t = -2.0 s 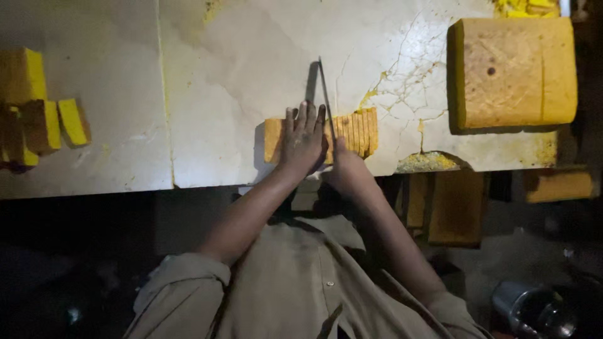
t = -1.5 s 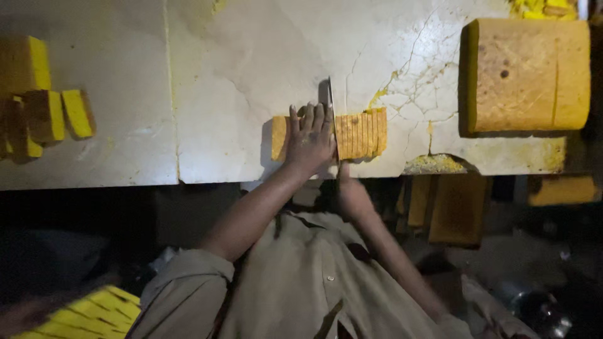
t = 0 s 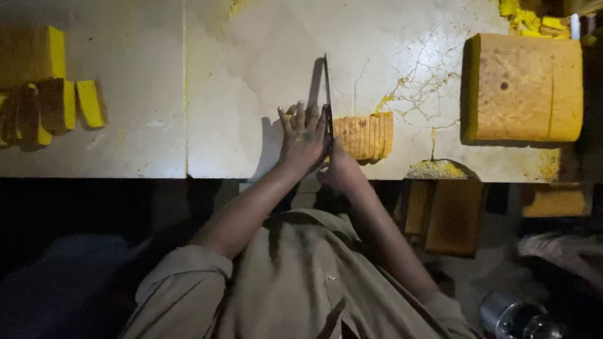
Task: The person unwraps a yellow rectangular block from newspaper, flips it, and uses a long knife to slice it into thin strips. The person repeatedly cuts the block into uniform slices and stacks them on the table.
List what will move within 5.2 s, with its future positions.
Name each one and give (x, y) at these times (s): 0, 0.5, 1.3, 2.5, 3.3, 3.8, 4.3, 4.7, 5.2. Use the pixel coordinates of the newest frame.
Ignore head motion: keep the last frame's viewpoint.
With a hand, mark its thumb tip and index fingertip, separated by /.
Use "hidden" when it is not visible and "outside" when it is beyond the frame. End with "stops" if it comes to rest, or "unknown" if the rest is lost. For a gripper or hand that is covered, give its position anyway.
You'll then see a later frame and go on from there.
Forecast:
long knife: (331, 115) (332, 129) (321, 116) (320, 136) (309, 111) (312, 130) (310, 169) (302, 142) (299, 112)
left hand: (323, 134)/(322, 108) (324, 134)/(320, 106) (317, 126)/(315, 98) (314, 137)/(310, 105) (303, 134)/(303, 105) (304, 135)/(301, 104) (302, 137)/(297, 104) (297, 135)/(294, 104) (294, 135)/(291, 103)
right hand: (325, 179)/(340, 153) (323, 181)/(336, 156) (308, 171)/(324, 140) (315, 190)/(332, 158) (305, 168)/(319, 146) (308, 185)/(319, 156) (316, 201)/(319, 200) (295, 197)/(307, 169) (290, 172)/(307, 137)

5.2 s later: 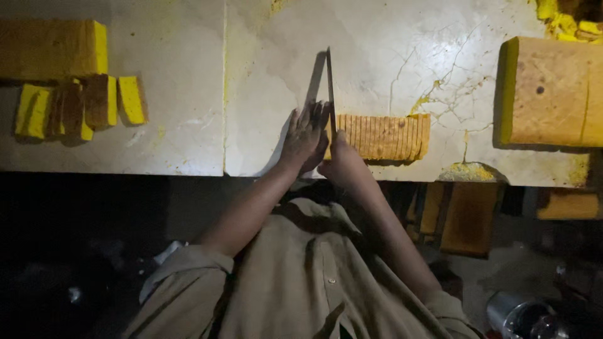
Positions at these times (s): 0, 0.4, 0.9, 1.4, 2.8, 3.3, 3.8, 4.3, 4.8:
long knife: (333, 111) (330, 168) (325, 124) (326, 179) (411, 92) (290, 23) (296, 63) (421, 157) (466, 164)
yellow rectangular block with brown crust: (375, 137) (375, 137) (375, 137) (375, 137) (367, 137) (229, 44) outside stops
left hand: (327, 134)/(326, 102) (326, 137)/(323, 105) (319, 134)/(314, 106) (318, 140)/(317, 110) (341, 170)/(329, 135) (233, 89)/(185, 47) (207, 42)/(166, 9) (333, 169)/(315, 141) (452, 173)/(463, 149)
right hand: (321, 171)/(339, 136) (332, 218)/(341, 189) (315, 177)/(329, 156) (319, 220)/(326, 208) (414, 143)/(418, 134) (299, 68)/(295, 51) (319, 109)/(311, 97) (423, 201)/(431, 188) (467, 209)/(474, 201)

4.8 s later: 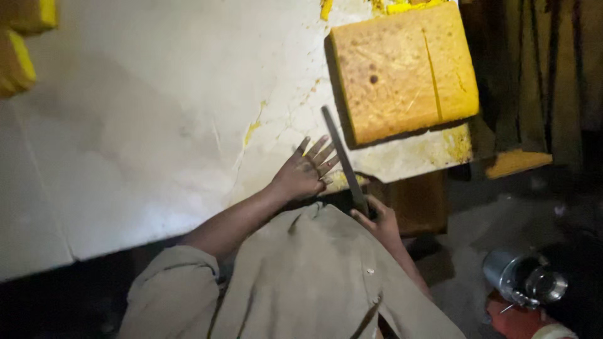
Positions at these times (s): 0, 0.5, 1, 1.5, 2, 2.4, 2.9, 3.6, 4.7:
long knife: (346, 165) (410, 130) (320, 112) (309, 164) (273, 181) (274, 195) (275, 178) (254, 151) (273, 193)
yellow rectangular block with a dark spot: (366, 83) (369, 87) (255, 157) (230, 175) (194, 193) stops
thin yellow end slice: hidden hidden hidden hidden hidden hidden (258, 170) (259, 53) (259, 53)
left hand: (328, 180)/(334, 152) (362, 46)/(369, 20) (222, 151)/(194, 127) (277, 189)/(266, 136) (255, 182)/(242, 149) (256, 183)/(246, 151) (258, 191)/(253, 165) (246, 171)/(236, 145) (251, 175)/(236, 146)
right hand: (355, 213)/(363, 201) (380, 170)/(385, 170) (322, 167)/(323, 159) (310, 209)/(317, 195) (283, 218)/(286, 198) (286, 234)/(288, 211) (279, 226)/(287, 209) (265, 195)/(269, 174) (283, 226)/(291, 230)

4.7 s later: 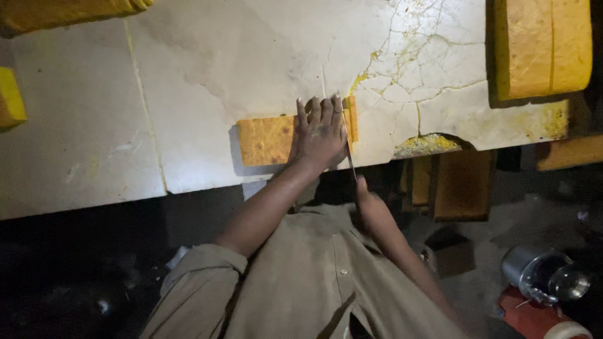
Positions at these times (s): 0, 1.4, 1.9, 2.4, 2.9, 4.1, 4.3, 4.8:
long knife: (351, 155) (338, 138) (348, 170) (330, 125) (325, 107) (322, 124) (311, 104) (317, 121)
left hand: (342, 130)/(335, 96) (333, 128)/(325, 97) (327, 130)/(321, 99) (325, 134)/(315, 100) (322, 127)/(312, 96) (315, 129)/(306, 97) (312, 129)/(303, 97) (312, 124)/(300, 94)
right hand: (361, 188)/(364, 194) (345, 184)/(350, 164) (349, 226)/(359, 192) (332, 182)/(343, 154) (324, 163)/(337, 136) (329, 181)/(336, 152) (312, 169)/(327, 141) (316, 179)/(331, 151)

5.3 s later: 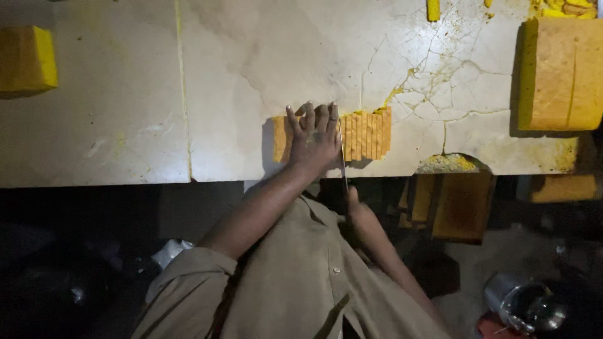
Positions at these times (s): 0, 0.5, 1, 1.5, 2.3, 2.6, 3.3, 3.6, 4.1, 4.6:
long knife: (344, 168) (344, 173) (331, 107) (333, 125) (324, 107) (332, 173) (328, 172) (321, 124) (321, 158) (325, 175)
left hand: (337, 137)/(331, 105) (333, 135)/(328, 104) (328, 132)/(324, 101) (327, 130)/(323, 98) (320, 134)/(315, 102) (320, 135)/(316, 103) (313, 130)/(309, 98) (314, 129)/(309, 97) (312, 136)/(308, 102) (307, 134)/(303, 103)
right hand: (348, 219)/(362, 195) (338, 220)/(354, 180) (331, 171)/(342, 150) (332, 182)/(343, 156) (320, 172)/(334, 142) (329, 221)/(336, 192) (321, 215)/(337, 205) (316, 172)/(326, 152) (329, 200)/(334, 203) (319, 219)/(328, 189)

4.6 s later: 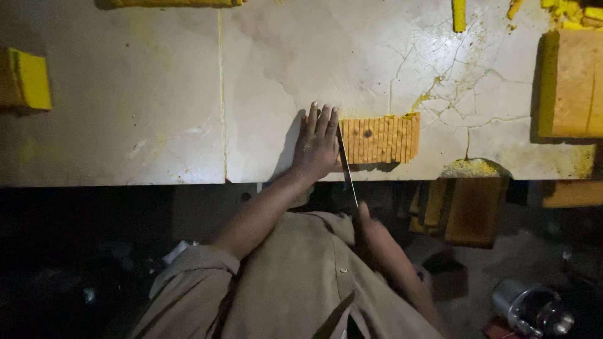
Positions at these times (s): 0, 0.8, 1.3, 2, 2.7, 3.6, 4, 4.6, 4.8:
long knife: (350, 179) (340, 172) (341, 177) (340, 186) (335, 186) (318, 167) (343, 126) (443, 132) (423, 115)
thin yellow-brown end slice: hidden hidden hidden hidden hidden hidden (301, 127) (377, 7) outside
left hand: (335, 139)/(333, 108) (332, 138)/(328, 108) (327, 137)/(325, 107) (325, 139)/(321, 107) (319, 139)/(316, 108) (312, 136)/(308, 106) (303, 132)/(293, 116) (382, 103)/(385, 59) (368, 148)/(365, 107)
right hand: (344, 221)/(352, 192) (345, 205)/(346, 205) (334, 215)/(345, 193) (343, 202)/(340, 210) (326, 235)/(338, 201) (316, 221)/(327, 197) (337, 191)/(349, 164) (433, 178)/(443, 162) (425, 161)/(429, 146)

